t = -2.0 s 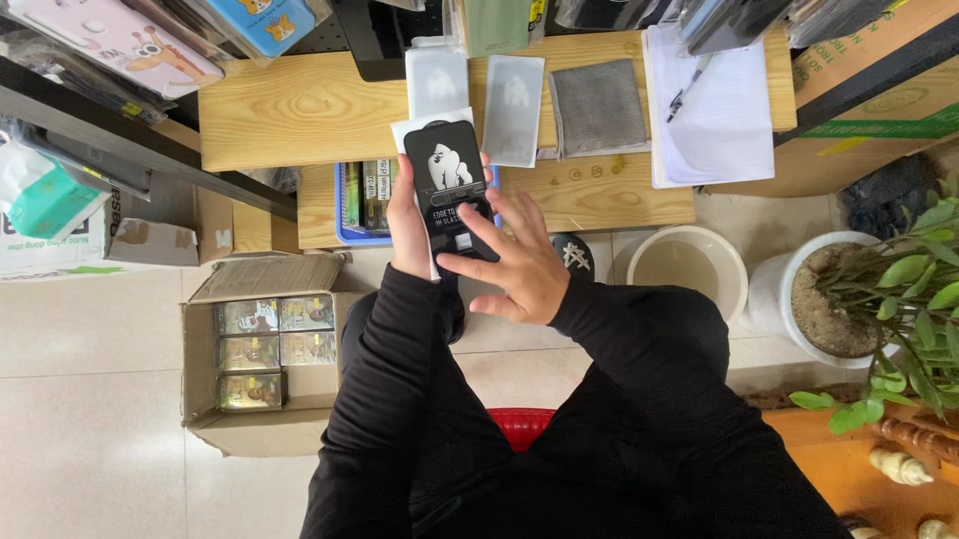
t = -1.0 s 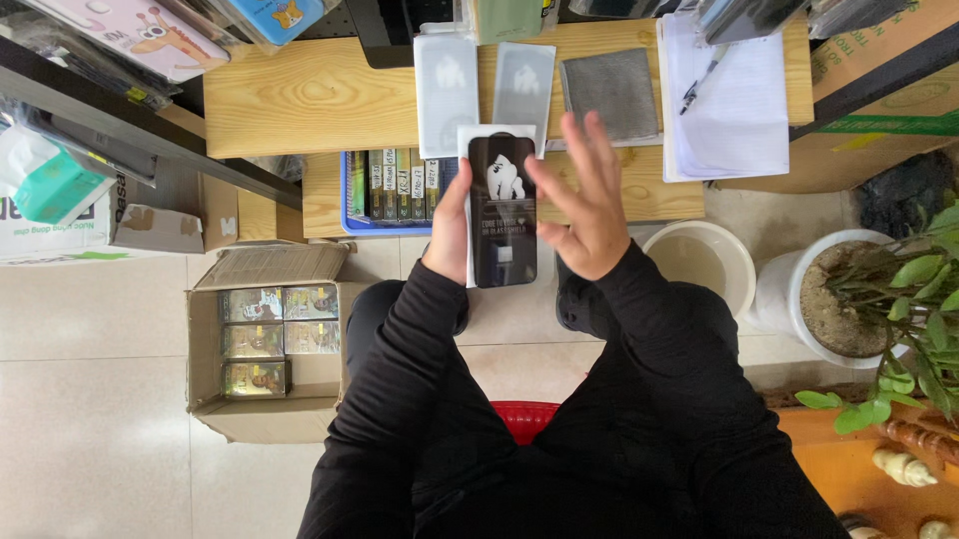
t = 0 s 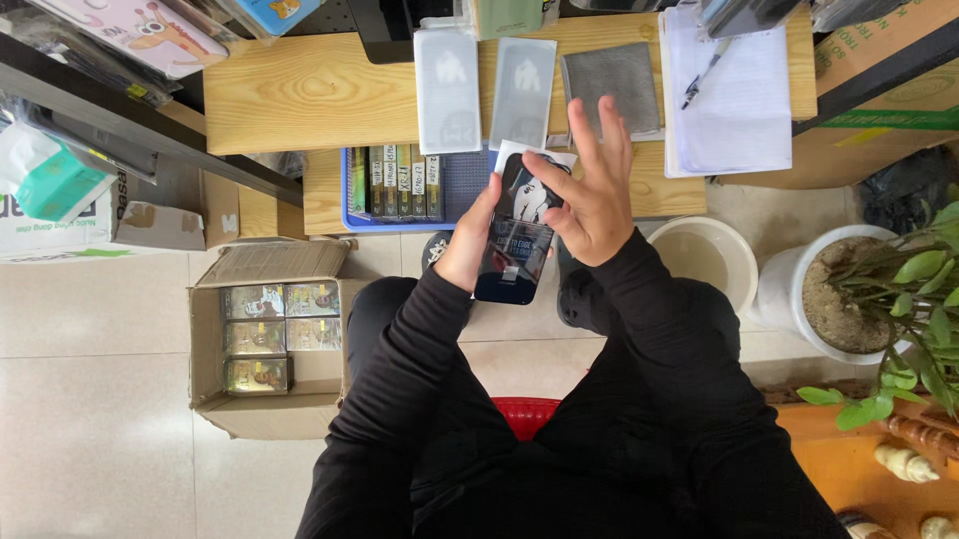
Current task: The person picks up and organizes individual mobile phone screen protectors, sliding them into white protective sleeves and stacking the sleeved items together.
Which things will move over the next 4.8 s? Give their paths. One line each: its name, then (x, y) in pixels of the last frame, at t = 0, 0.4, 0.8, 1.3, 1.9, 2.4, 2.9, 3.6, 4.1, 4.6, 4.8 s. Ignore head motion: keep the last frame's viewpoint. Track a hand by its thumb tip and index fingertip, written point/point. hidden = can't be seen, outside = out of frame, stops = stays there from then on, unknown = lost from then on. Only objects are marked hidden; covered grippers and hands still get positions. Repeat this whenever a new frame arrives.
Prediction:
black screen protector with gorilla print: (518, 229) (503, 212) (486, 190) (514, 224) (529, 232) (522, 224) (518, 213) (465, 180) (434, 171) (439, 172) (443, 173)
white protective sleeve: (515, 217) (497, 205) (480, 184) (511, 213) (523, 222) (514, 215) (506, 205) (449, 179) (422, 169) (436, 173) (440, 175)
left hand: (493, 177)/(547, 195) (477, 161)/(542, 176) (445, 150)/(518, 153) (478, 163)/(528, 167) (515, 191)/(554, 176) (493, 187)/(539, 170) (478, 173)/(548, 177) (416, 146)/(481, 137) (381, 144)/(441, 110) (376, 147)/(407, 114) (377, 145)/(424, 114)
right hand: (550, 226)/(523, 162) (531, 273)/(496, 200) (485, 321)/(449, 271) (516, 274)/(484, 220) (554, 230)/(548, 153) (554, 217)/(545, 146) (565, 210)/(554, 137) (525, 271)/(495, 201) (534, 284)/(490, 232) (530, 291)/(498, 226) (523, 290)/(502, 222)

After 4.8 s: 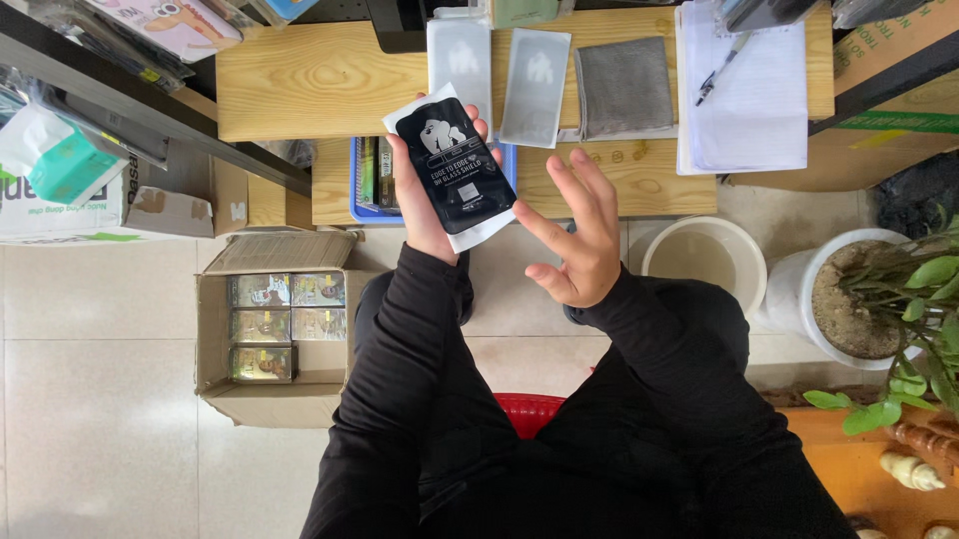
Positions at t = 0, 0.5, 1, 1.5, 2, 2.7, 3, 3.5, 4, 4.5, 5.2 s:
black screen protector with gorilla print: (454, 165) (483, 172) (458, 170) (485, 179) (530, 211) (543, 201) (531, 200) (546, 194) (601, 181) (599, 183) (592, 169)
white protective sleeve: (451, 166) (479, 172) (455, 170) (466, 179) (509, 209) (522, 192) (505, 191) (509, 193) (491, 202) (501, 189) (509, 193)
left hand: (389, 135)/(437, 105) (422, 134)/(487, 116) (393, 131)/(466, 114) (438, 119)/(505, 125) (510, 166)/(530, 131) (569, 199)/(529, 122) (550, 188)/(501, 121) (525, 175)/(498, 116) (471, 159)/(467, 136) (477, 168)/(475, 149) (491, 174)/(485, 153)
right hand: (532, 282)/(513, 214) (509, 307)/(481, 251) (546, 277)/(527, 217) (510, 320)/(478, 266) (543, 264)/(510, 211) (573, 190)/(574, 134) (532, 217)/(546, 149) (544, 207)/(553, 143) (657, 193)/(559, 169) (650, 196)/(549, 167) (633, 180)/(584, 135)

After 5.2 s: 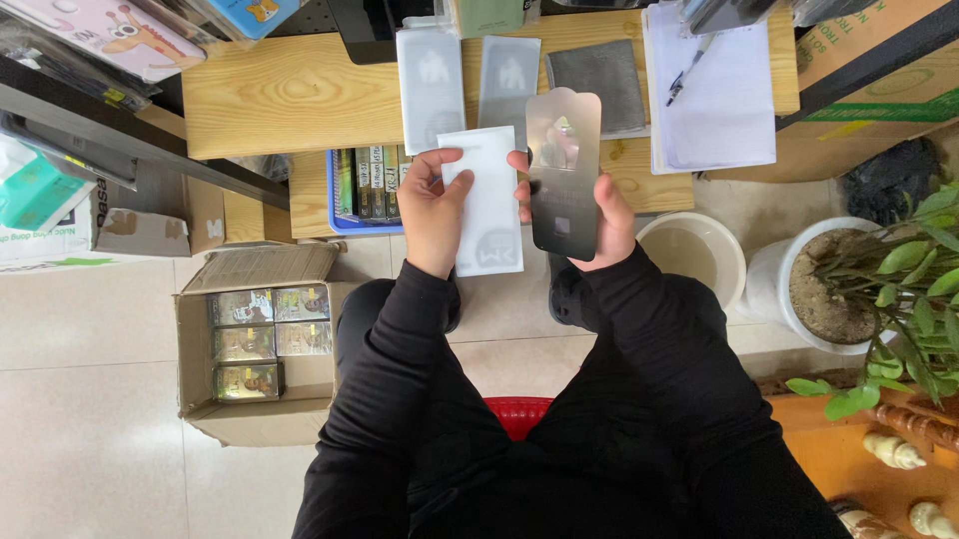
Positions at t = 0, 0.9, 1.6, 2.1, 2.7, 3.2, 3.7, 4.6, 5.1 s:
black screen protector with gorilla print: (563, 175) (565, 179) (562, 185) (565, 166) (580, 177) (582, 172) (581, 173) (601, 152) (598, 151)
white protective sleeve: (484, 201) (484, 203) (486, 202) (493, 193) (505, 191) (507, 193) (508, 196) (514, 215) (509, 230)
left hand: (465, 183)/(458, 162) (468, 183)/(462, 162) (469, 183)/(460, 162) (487, 184)/(476, 177) (505, 200)/(509, 191) (513, 202)/(508, 203) (516, 208)/(515, 204) (512, 209)/(510, 205) (518, 194)/(518, 187)
right hand: (603, 185)/(554, 141) (619, 172)/(553, 144) (620, 183)/(548, 150) (604, 163)/(551, 128) (591, 200)/(616, 110) (600, 189)/(617, 106) (595, 185)/(613, 106) (621, 156)/(617, 105) (627, 145)/(613, 108)

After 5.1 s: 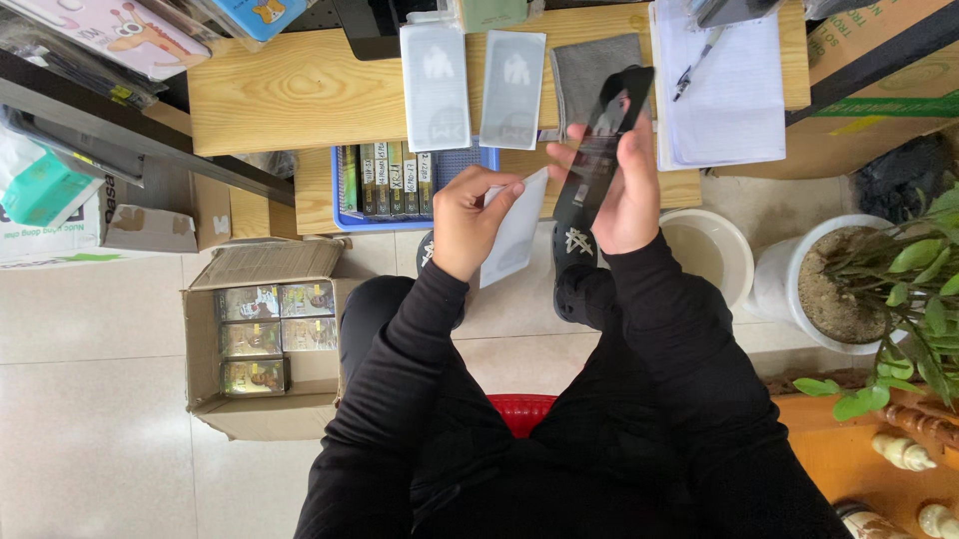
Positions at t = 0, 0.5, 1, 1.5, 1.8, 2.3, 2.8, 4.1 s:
white protective sleeve: (512, 226) (514, 200) (516, 207) (515, 205) (513, 205) (516, 203) (517, 203) (527, 228)
left hand: (521, 190)/(522, 183) (528, 202)/(532, 194) (531, 210)/(536, 201) (529, 204)/(532, 198) (531, 205)/(533, 201) (530, 205)/(527, 203) (532, 207)/(531, 204) (536, 204)/(529, 194)
right hand: (631, 140)/(618, 102) (637, 135)/(649, 103) (633, 132)/(649, 108) (637, 133)/(647, 112) (643, 133)/(647, 114) (632, 135)/(663, 116) (628, 134)/(671, 119) (618, 145)/(620, 105)

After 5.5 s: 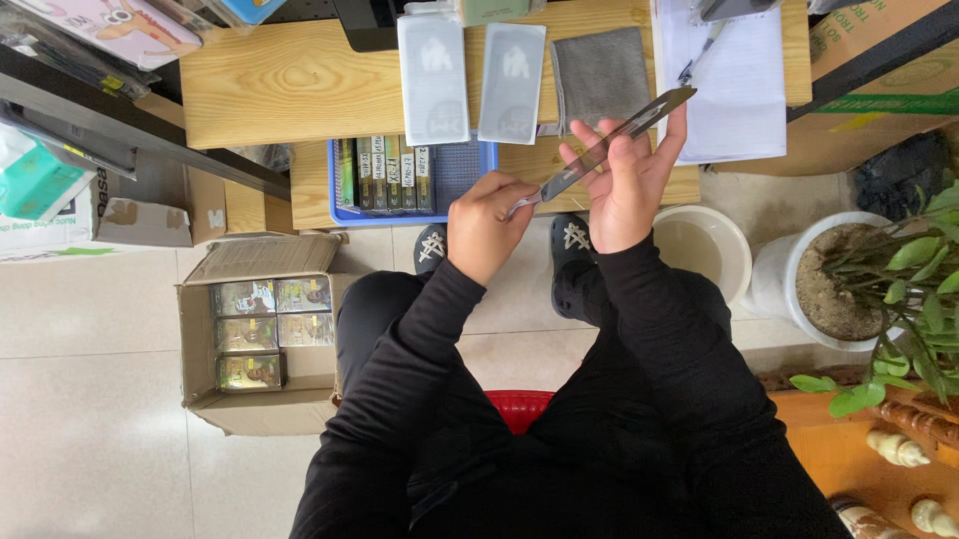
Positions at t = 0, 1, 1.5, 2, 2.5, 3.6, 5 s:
black screen protector with gorilla print: (614, 144) (539, 171) (515, 229) (526, 230) (484, 163) (522, 157) (527, 159)
white protective sleeve: (521, 204) (515, 232) (515, 229) (526, 230) (484, 163) (522, 157) (527, 159)
left hand: (529, 207)/(537, 196) (530, 200)/(525, 199) (525, 185)/(520, 186) (548, 210)/(538, 193) (456, 155)/(437, 144) (497, 165)/(474, 159) (516, 177)/(478, 155)
right hand: (621, 141)/(671, 105) (553, 171)/(582, 118) (528, 201)/(525, 162) (540, 187)/(538, 177) (526, 202)/(531, 201) (537, 163)/(574, 154) (547, 163)/(572, 153)

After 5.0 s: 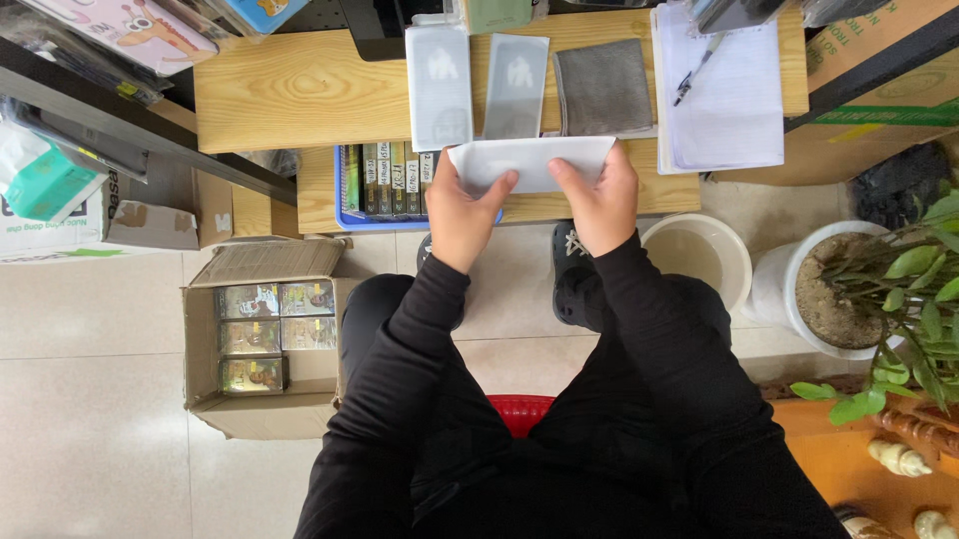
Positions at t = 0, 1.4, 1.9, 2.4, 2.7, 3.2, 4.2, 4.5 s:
black screen protector with gorilla print: (530, 165) (517, 154) (521, 125) (447, 89) (446, 90) (434, 82) (442, 87) (442, 87)
white protective sleeve: (530, 165) (517, 154) (521, 125) (447, 89) (446, 90) (434, 82) (442, 87) (442, 87)
left hand: (520, 182)/(483, 161) (468, 158)/(469, 153) (489, 163)/(479, 146) (438, 135)/(434, 117) (440, 131)/(432, 114) (469, 130)/(429, 111) (524, 167)/(527, 174) (503, 136)/(509, 159)
right hand: (551, 169)/(575, 160) (558, 163)/(559, 160) (526, 184)/(517, 169) (520, 188)/(518, 178) (519, 202)/(518, 200) (519, 208)/(516, 205) (562, 151)/(559, 168) (569, 151)/(577, 190)

